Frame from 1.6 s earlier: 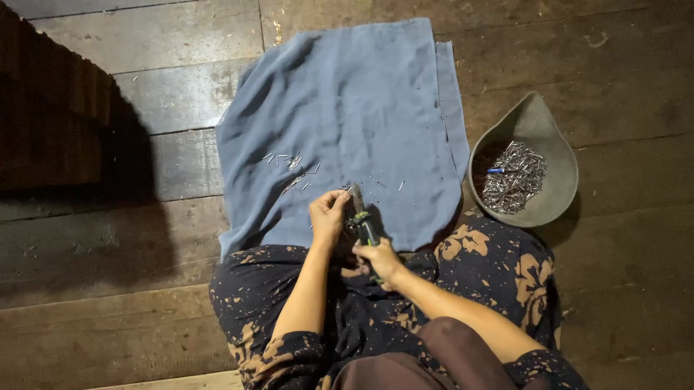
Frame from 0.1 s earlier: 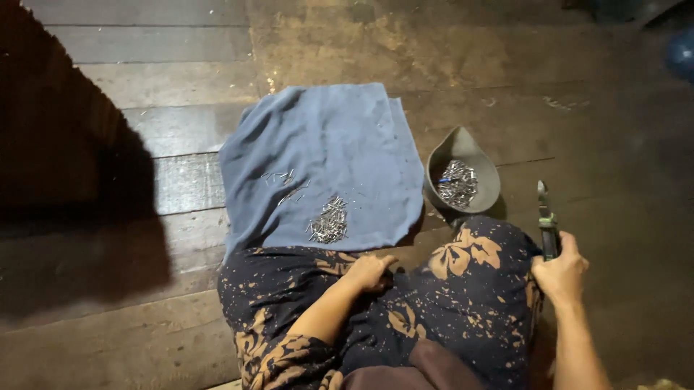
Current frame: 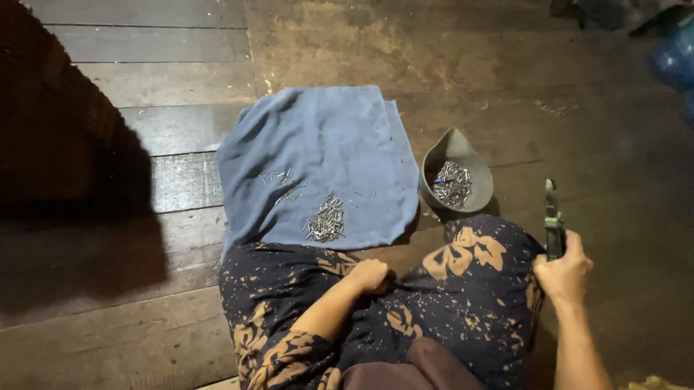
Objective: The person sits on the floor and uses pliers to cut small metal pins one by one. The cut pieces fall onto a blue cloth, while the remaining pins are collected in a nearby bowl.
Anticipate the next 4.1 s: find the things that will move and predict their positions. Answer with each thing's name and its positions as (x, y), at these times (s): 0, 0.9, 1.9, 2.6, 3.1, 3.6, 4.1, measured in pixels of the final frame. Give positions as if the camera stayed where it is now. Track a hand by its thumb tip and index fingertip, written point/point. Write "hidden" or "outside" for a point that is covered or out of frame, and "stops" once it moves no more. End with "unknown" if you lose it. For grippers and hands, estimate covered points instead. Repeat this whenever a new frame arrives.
green and black cutting pliers: (554, 225) (645, 220) (596, 120) (395, 200) (413, 201) (410, 210) (392, 205)
left hand: (387, 285)/(380, 280) (458, 218)/(440, 225) (451, 252)/(432, 254) (340, 233)/(342, 237) (296, 211)/(296, 208) (305, 281)/(295, 265) (342, 263)/(333, 237)
right hand: (549, 258)/(560, 239) (613, 240)/(633, 230) (578, 171)/(573, 147) (396, 227)/(400, 217) (402, 219)/(406, 221) (409, 230)/(413, 230) (386, 222)/(390, 221)

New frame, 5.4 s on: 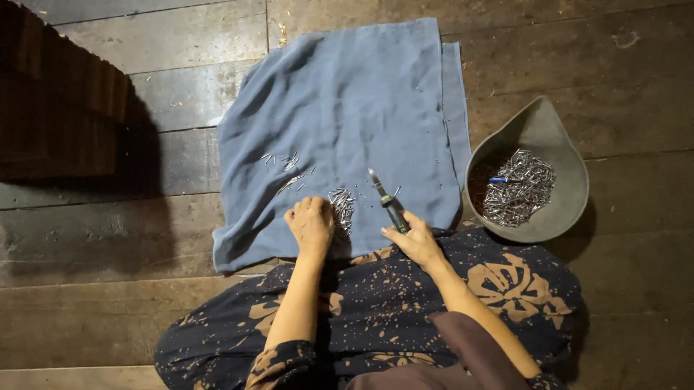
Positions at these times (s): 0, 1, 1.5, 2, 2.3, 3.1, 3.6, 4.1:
green and black cutting pliers: (391, 208) (384, 225) (375, 227) (383, 223) (380, 225) (373, 227) stops
small metal pin: hidden (337, 195) (345, 197) (353, 194) (356, 191) (355, 193) (359, 194) (351, 195)
left hand: (329, 212)/(325, 207) (336, 202)/(336, 194) (345, 202)/(346, 196) (353, 204)/(348, 188) (355, 197)/(353, 190) (351, 195)/(353, 193) (357, 196)/(357, 196) (346, 194)/(355, 196)
right hand: (383, 233)/(390, 228) (391, 236)/(383, 222) (373, 241)/(375, 222) (389, 221)/(382, 230) (387, 223)/(378, 237) (369, 224)/(367, 245) (359, 245)/(365, 259) (373, 229)/(364, 245)

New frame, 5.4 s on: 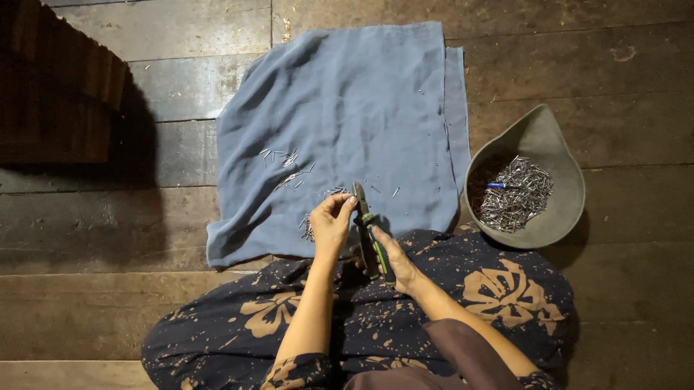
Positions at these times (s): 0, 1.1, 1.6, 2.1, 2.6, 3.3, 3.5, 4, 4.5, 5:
right hand: (368, 223)/(357, 241) (359, 243)/(367, 249) (365, 255)/(361, 234) (373, 233)/(358, 240) (361, 240)/(349, 242) (358, 259)/(365, 263) (357, 265)/(362, 264) (373, 241)/(362, 240) (363, 248)/(365, 230) (373, 244)/(363, 237)

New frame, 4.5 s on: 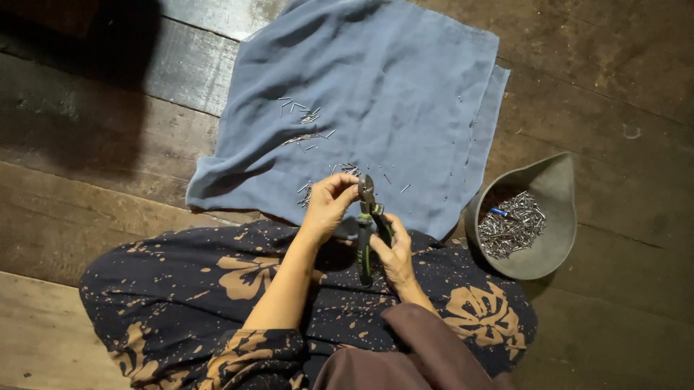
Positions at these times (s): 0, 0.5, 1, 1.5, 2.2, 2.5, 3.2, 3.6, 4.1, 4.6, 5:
small metal pin: (361, 184) (367, 183) (365, 182) (361, 184) (376, 186) (375, 187) (367, 187) stops
right hand: (367, 234)/(373, 216) (374, 232)/(364, 222) (374, 227)/(364, 230) (389, 220)/(352, 227) (356, 240)/(356, 243) (355, 244)/(357, 247) (374, 236)/(378, 217) (386, 228)/(369, 218) (394, 219)/(360, 221) (379, 223)/(354, 232) (377, 230)/(366, 227)

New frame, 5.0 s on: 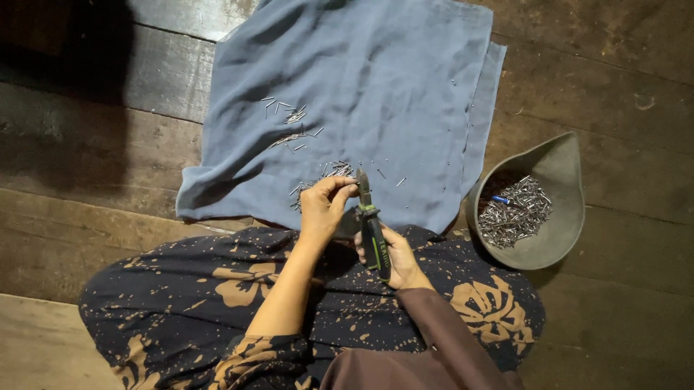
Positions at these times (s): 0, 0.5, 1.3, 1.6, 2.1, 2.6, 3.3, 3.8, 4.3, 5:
right hand: (374, 228)/(363, 226) (366, 235)/(379, 209) (358, 241)/(367, 209) (374, 229)/(360, 217) (382, 227)/(362, 218) (382, 222)/(351, 227) (347, 253)/(350, 250) (349, 248)/(351, 248) (369, 237)/(371, 213) (380, 233)/(361, 223)

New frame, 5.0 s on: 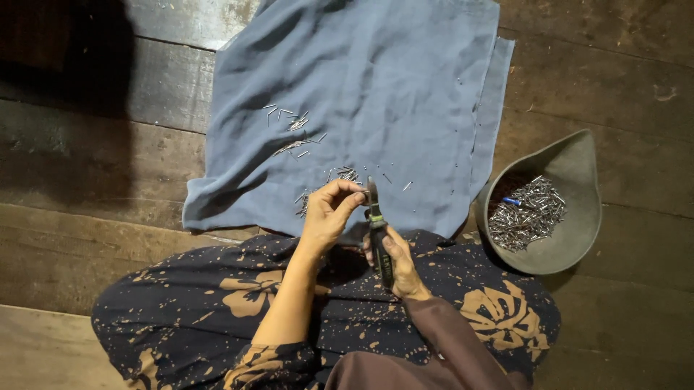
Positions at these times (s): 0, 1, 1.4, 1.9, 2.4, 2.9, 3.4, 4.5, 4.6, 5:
green and black cutting pliers: (377, 230) (379, 228) (382, 224) (394, 218) (393, 219) (389, 218) (404, 213) (388, 217) (385, 218) (392, 214)
left hand: (365, 194)/(364, 190) (369, 190)/(369, 194) (350, 176)/(351, 181) (303, 193)/(300, 188) (324, 187)/(329, 174) (328, 183)/(328, 168) (321, 182)/(323, 173) (332, 190)/(338, 173) (334, 196)/(348, 180) (330, 186)/(339, 173)
right hand: (386, 239)/(367, 229) (356, 248)/(358, 256) (360, 244)/(360, 237) (374, 234)/(373, 229) (373, 235)/(373, 229) (400, 216)/(373, 219) (404, 222)/(389, 213) (393, 223)/(381, 216) (388, 228)/(380, 219) (395, 221)/(384, 215)

